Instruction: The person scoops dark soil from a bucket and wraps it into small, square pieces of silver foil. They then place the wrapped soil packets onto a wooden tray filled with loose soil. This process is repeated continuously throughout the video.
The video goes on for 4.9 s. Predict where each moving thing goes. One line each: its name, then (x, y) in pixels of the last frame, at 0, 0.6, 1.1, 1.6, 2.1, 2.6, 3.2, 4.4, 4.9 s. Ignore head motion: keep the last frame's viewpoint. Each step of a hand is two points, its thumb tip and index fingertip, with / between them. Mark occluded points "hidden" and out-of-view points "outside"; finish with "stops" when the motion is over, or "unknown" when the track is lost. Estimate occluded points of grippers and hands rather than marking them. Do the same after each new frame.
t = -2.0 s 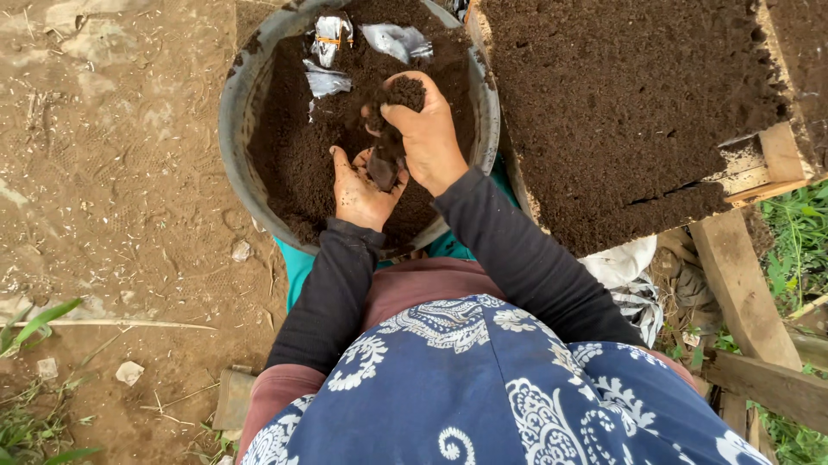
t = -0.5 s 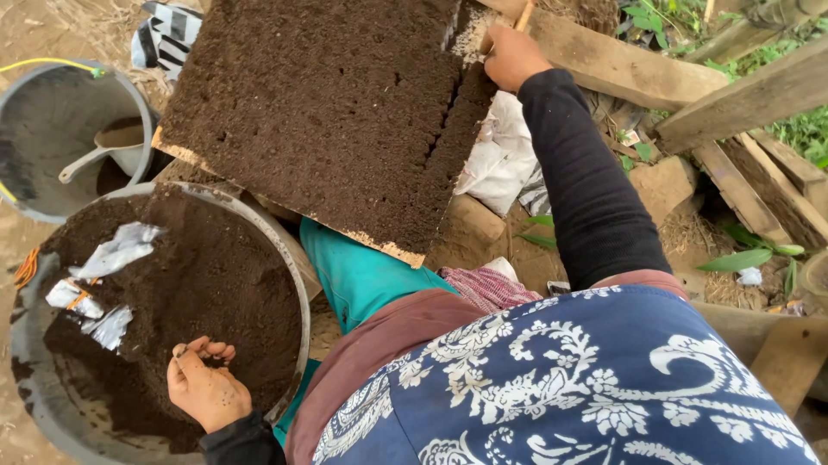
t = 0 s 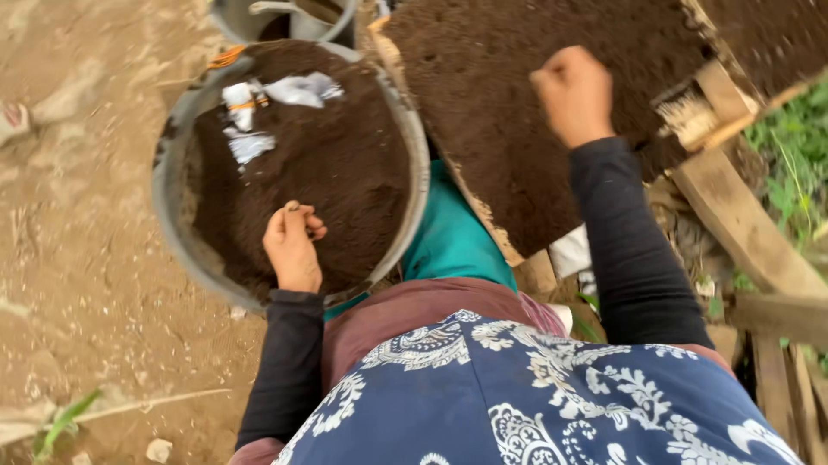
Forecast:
small silvery plastic bag: hidden (335, 105) (342, 204) (333, 227) (260, 229) (323, 204) (329, 212) (311, 228) (306, 213)
left hand: (291, 206)/(308, 211) (290, 212)/(306, 217) (338, 208)/(345, 215) (332, 225)/(323, 204) (233, 228)/(233, 213) (326, 216)/(331, 206) (329, 218)/(329, 193) (256, 221)/(298, 212) (250, 215)/(286, 196)
right hand: (537, 76)/(547, 78) (353, 91)/(350, 99) (354, 184)/(350, 178) (338, 223)/(332, 219) (329, 236)/(322, 214) (302, 155)/(306, 139) (336, 208)/(321, 200) (301, 173)/(304, 155) (287, 199)/(295, 181)

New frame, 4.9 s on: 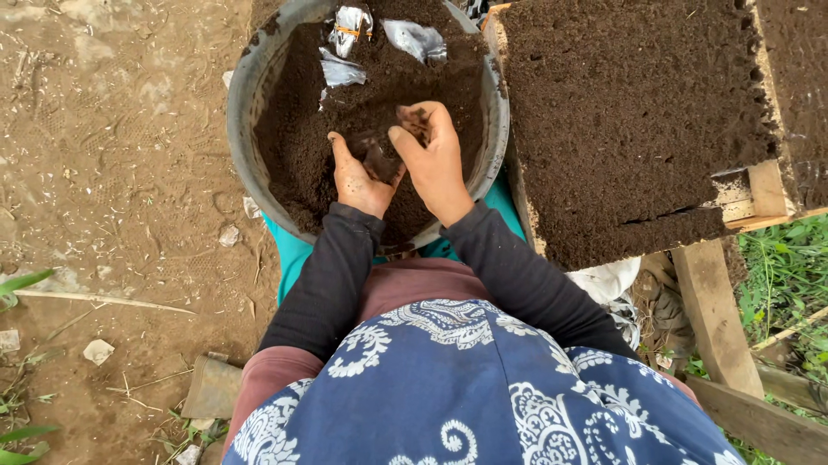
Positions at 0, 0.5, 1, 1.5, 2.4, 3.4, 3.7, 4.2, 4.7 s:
small silvery plastic bag: (379, 155) (673, 137) (723, 182) hidden hidden hidden hidden hidden hidden
small silvery plastic bag: hidden hidden hidden hidden (437, 123) (418, 170) (378, 142) (380, 159) (399, 154)
left hand: (330, 135)/(364, 132) (389, 135)/(389, 136) (392, 133)/(390, 145) (378, 140)/(381, 148) (431, 146)/(422, 136) (411, 166)/(416, 162) (357, 131)/(355, 112) (368, 135)/(371, 117) (399, 162)/(407, 147)
right hand: (393, 129)/(405, 116) (653, 136)/(672, 132) (723, 185)/(728, 176) (704, 114)/(706, 107) (458, 113)/(455, 116) (424, 172)/(419, 170) (393, 103)/(408, 95) (409, 111)/(409, 103) (422, 111)/(422, 83)

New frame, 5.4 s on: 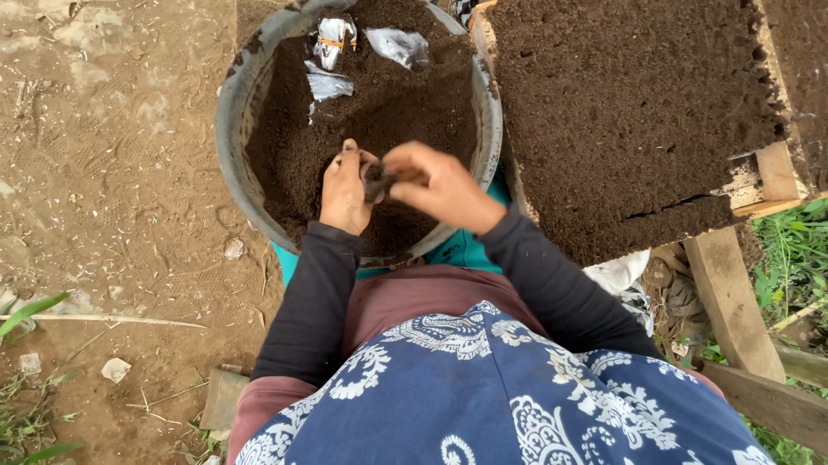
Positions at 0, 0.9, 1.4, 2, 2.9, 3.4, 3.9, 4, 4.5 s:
small silvery plastic bag: (375, 182) (364, 176) (338, 167) (350, 175) hidden hidden hidden hidden hidden
small silvery plastic bag: (437, 173) (437, 173) (437, 173) (437, 173) (437, 173) (437, 173) (437, 173) (437, 173) (420, 152)
left hand: (346, 144)/(375, 160) (321, 161)/(344, 168) (317, 145)/(339, 161) (308, 148)/(337, 166) (360, 150)/(363, 163) (358, 154)/(362, 162) (346, 160)/(352, 168) (344, 162)/(353, 168) (405, 163)/(399, 158)
right hand: (390, 189)/(381, 161) (369, 128)/(371, 101) (382, 162)/(369, 147) (355, 144)/(354, 115) unknown

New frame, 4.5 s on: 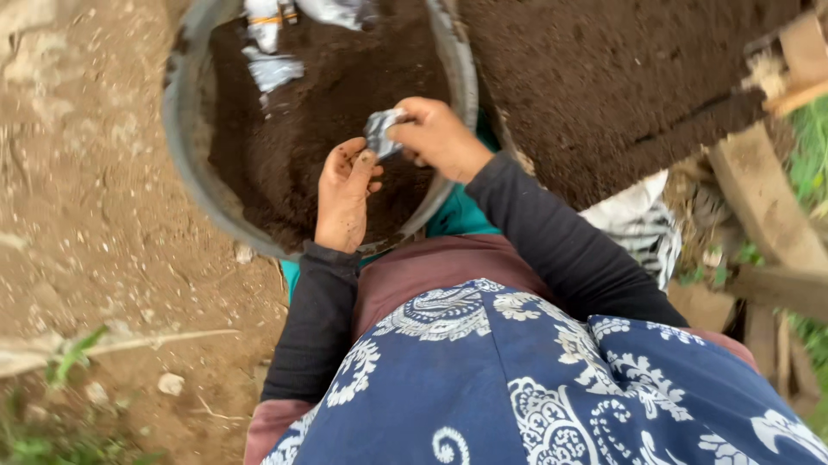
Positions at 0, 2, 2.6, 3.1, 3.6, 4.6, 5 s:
small silvery plastic bag: (383, 132) (420, 139) (441, 134) (385, 151) (357, 179) (331, 171) (363, 148)
left hand: (367, 151)/(362, 144) (398, 132)/(386, 140) (426, 151)/(423, 151) (379, 157)/(383, 165) (352, 172)/(362, 176) (312, 156)/(313, 137) (366, 156)/(372, 134)
right hand: (391, 133)/(391, 126) (428, 153)/(418, 147) (446, 127)/(437, 134) (403, 130)/(397, 117) (362, 179)/(352, 170) (345, 83)/(338, 71) (356, 102)/(344, 62)

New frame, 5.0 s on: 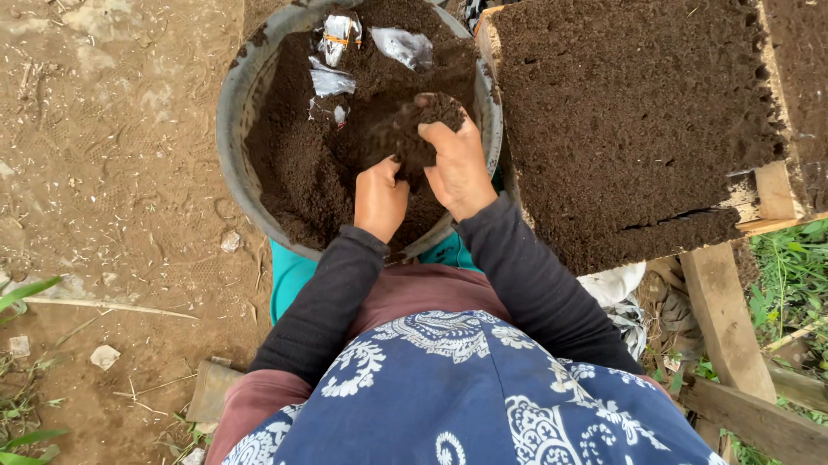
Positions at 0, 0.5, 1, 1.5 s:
small silvery plastic bag: (400, 168) (406, 163) (366, 165) (388, 174)
left hand: (400, 176)/(409, 159) (404, 167)/(414, 154) (366, 161)/(377, 152) (378, 168)/(386, 154)
right hand: (416, 125)/(415, 91) (440, 158)/(431, 152) (400, 140)/(407, 125) (402, 191)/(392, 181)

